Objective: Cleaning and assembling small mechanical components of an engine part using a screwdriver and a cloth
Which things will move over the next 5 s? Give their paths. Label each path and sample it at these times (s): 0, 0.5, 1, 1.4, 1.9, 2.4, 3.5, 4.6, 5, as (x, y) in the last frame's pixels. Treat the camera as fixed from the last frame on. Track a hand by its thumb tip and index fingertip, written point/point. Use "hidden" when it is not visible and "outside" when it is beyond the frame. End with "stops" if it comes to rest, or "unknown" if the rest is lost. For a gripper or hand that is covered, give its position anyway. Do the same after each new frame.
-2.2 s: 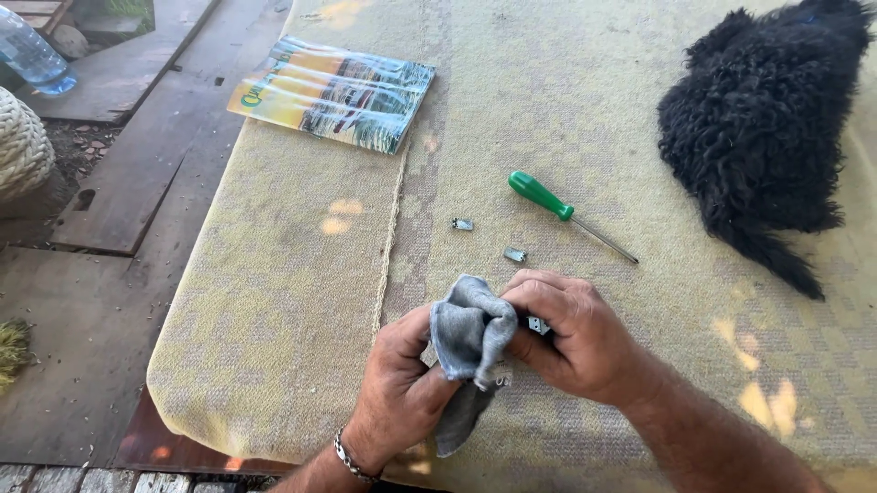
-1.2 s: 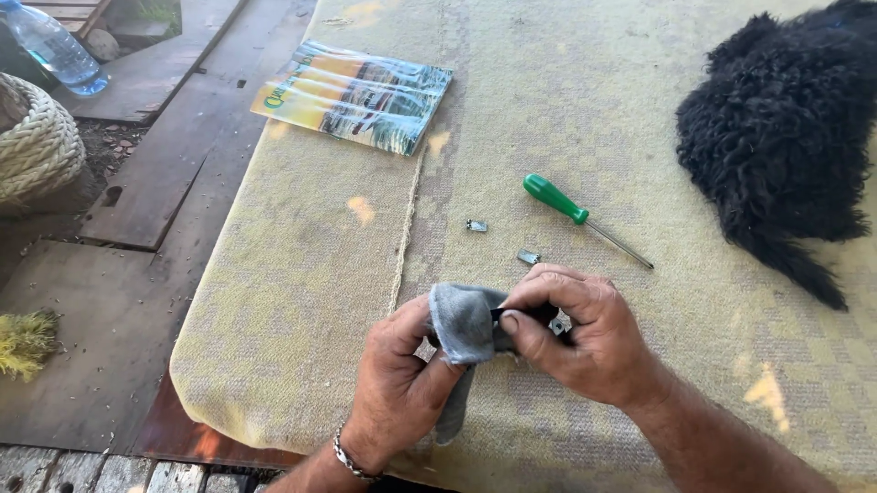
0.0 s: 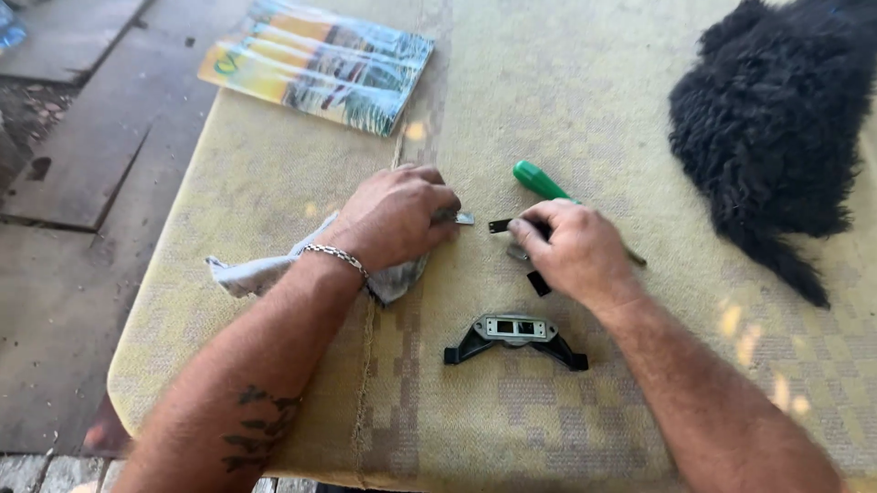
grey cloth rag: (295, 267) (295, 267) (295, 267) (295, 267) (359, 257) (400, 256) (422, 278) (451, 244) (404, 266)
small silver metal plate: (463, 218) (502, 228) (502, 221) (486, 207) (432, 159) (436, 173) (449, 159) (431, 151) (428, 154)
left hand: (462, 232)/(452, 211) (487, 230)/(488, 220) (492, 226)/(496, 220) (479, 209)/(482, 206) (422, 163)/(426, 162) (435, 190)/(437, 183) (436, 157)/(441, 161) (424, 155)/(426, 159) (426, 161)/(429, 163)
right hand: (518, 225)/(518, 224) (515, 230)/(506, 214) (504, 228)/(506, 210) (497, 228)/(498, 194) (410, 254)/(410, 236) (459, 169)/(460, 159) (440, 201)/(439, 182) (484, 147)/(489, 137) (439, 175)/(454, 155)

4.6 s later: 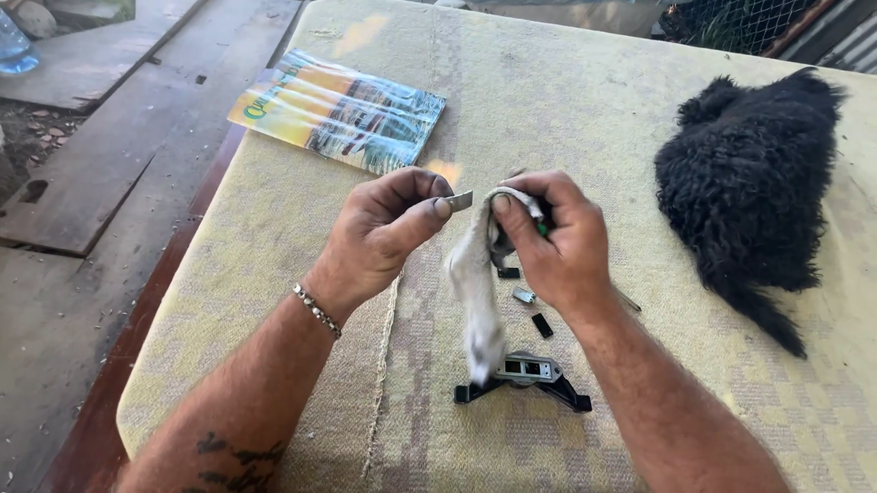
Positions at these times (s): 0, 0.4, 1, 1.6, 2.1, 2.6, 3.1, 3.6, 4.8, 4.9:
grey cloth rag: (477, 285) (433, 304) (415, 400) (419, 413) (406, 432) (715, 491) (611, 401) (527, 354) (535, 360) (542, 353)
small silver metal plate: (459, 201) (456, 204) hidden hidden (457, 265) stops
left hand: (450, 205)/(452, 207) (452, 210)/(455, 211) (472, 238)/(473, 236) (456, 272)/(445, 270) (455, 270)/(450, 267) (495, 394)/(466, 345) (445, 228)/(415, 218) (502, 404)/(492, 340) (495, 390)/(485, 351) (496, 390)/(486, 353)
right hand: (503, 200)/(507, 191) (463, 222)/(477, 206) (492, 258)/(486, 221) (482, 445)/(454, 405) (437, 432)/(415, 398) outside/(763, 464) (625, 458)/(625, 440) (552, 380)/(534, 347) (552, 384)/(528, 363) (557, 381)/(533, 361)

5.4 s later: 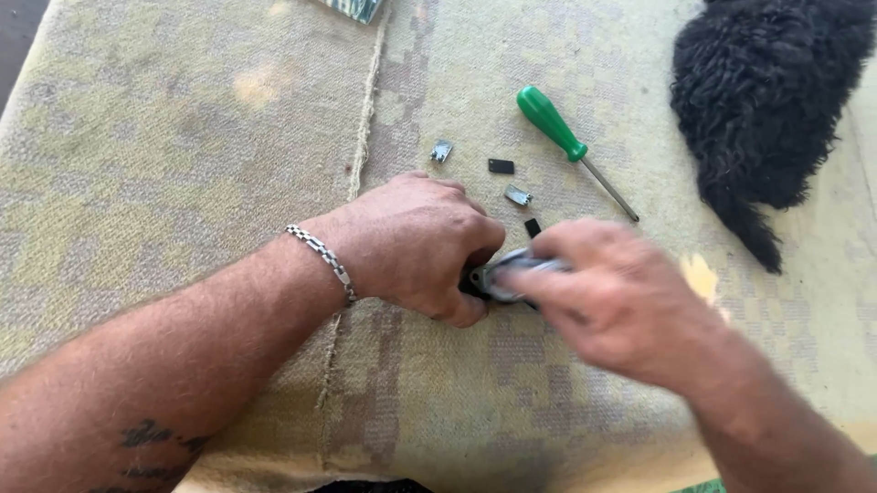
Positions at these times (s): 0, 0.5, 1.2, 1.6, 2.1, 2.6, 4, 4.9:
grey cloth rag: (518, 274) (533, 286) (524, 285) (538, 301) (565, 282) (571, 272) (632, 350) (685, 302)
black V-shaped engine part with metal plate: (488, 281) (498, 282) (497, 282) (502, 282) (512, 287) (513, 286) (561, 258) (567, 213)
left hand: (477, 311)/(466, 266) (477, 311)/(464, 266) (476, 312)/(463, 266) (476, 315)/(468, 264) (477, 315)/(465, 265) (479, 316)/(465, 270) (531, 279)/(536, 234) (546, 174)/(534, 278)
right hand: (534, 300)/(500, 275) (553, 310)/(519, 288) (544, 309)/(514, 277) (550, 323)/(518, 292) (578, 299)/(547, 276) (585, 297)/(558, 276) (597, 298)/(596, 267) (681, 249)/(706, 229)

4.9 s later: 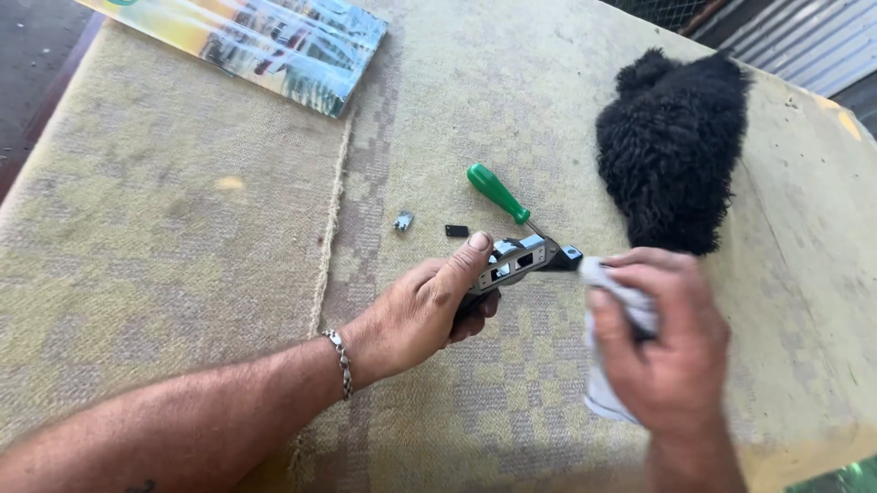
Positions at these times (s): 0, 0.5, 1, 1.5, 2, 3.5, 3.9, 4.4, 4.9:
grey cloth rag: (610, 336) (559, 292) (553, 309) (533, 297) (507, 293) (570, 352) (594, 321) (598, 325) (603, 330)
black V-shaped engine part with metal plate: (510, 266) (511, 261) (519, 260) (515, 247) (513, 251) (501, 254) (507, 271) (524, 293) (545, 339)
left hand: (484, 235)/(484, 323) (482, 239)/(479, 314) (486, 243)/(482, 317) (480, 241)/(479, 313) (478, 238)/(470, 304) (466, 219)/(479, 305) (479, 229)/(474, 319) (495, 247)/(488, 341) (508, 367)/(506, 321)
right hand: (601, 291)/(617, 273) (534, 278)/(544, 249) (531, 289)/(541, 273) (508, 286)/(523, 266) (496, 303)/(508, 281) (538, 349)/(538, 328) (547, 318)/(571, 257) (558, 316)/(583, 289) (595, 343)/(604, 299)

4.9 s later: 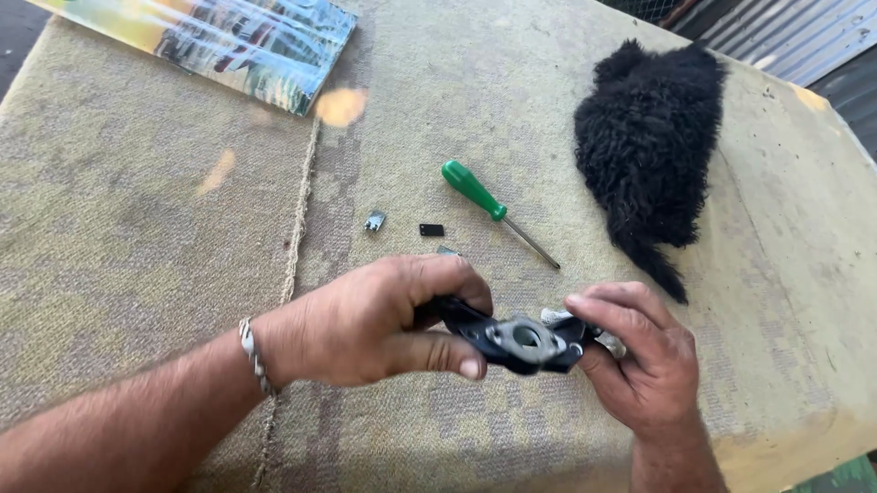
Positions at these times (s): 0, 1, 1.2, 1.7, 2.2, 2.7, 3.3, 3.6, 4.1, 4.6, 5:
grey cloth rag: (582, 329) (583, 318) (581, 318) (577, 317) (563, 346) (594, 356) (632, 368) (651, 374) (562, 369) (566, 377) (556, 372)
black V-shaped engine part with metal plate: (522, 341) (528, 361) (520, 353) (514, 349) (515, 340) (509, 336) (507, 327) (507, 317) (495, 309) (496, 311) (508, 314)
left hand: (481, 372)/(480, 324) (483, 361)/(495, 305) (474, 354)/(488, 293) (473, 349)/(483, 291) (478, 359)/(480, 297) (476, 354)/(476, 295) (478, 339)/(498, 290) (474, 331)/(489, 309) (469, 289)/(463, 309) (471, 291)/(461, 312) (489, 300)/(464, 310)
right hand: (575, 343)/(583, 297) (603, 345)/(626, 345) (597, 342)/(616, 342) (592, 347)/(609, 348) (565, 328)/(589, 322) (547, 321)/(571, 317) (544, 325)/(570, 323) (549, 338)/(559, 315) (550, 337)/(531, 296) (544, 350)/(520, 302) (552, 347)/(532, 296)

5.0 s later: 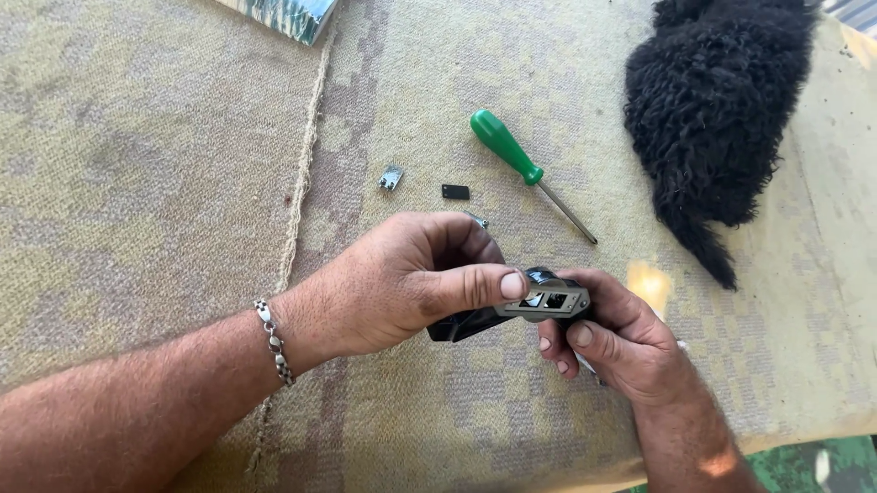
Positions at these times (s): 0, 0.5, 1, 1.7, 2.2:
black V-shaped engine part with metal plate: (539, 300) (549, 311) (563, 312) (556, 301) (546, 290)
left hand: (523, 288)/(490, 295) (544, 308)/(482, 311) (542, 370)/(524, 328) (525, 332)/(516, 306) (503, 304)/(496, 286)

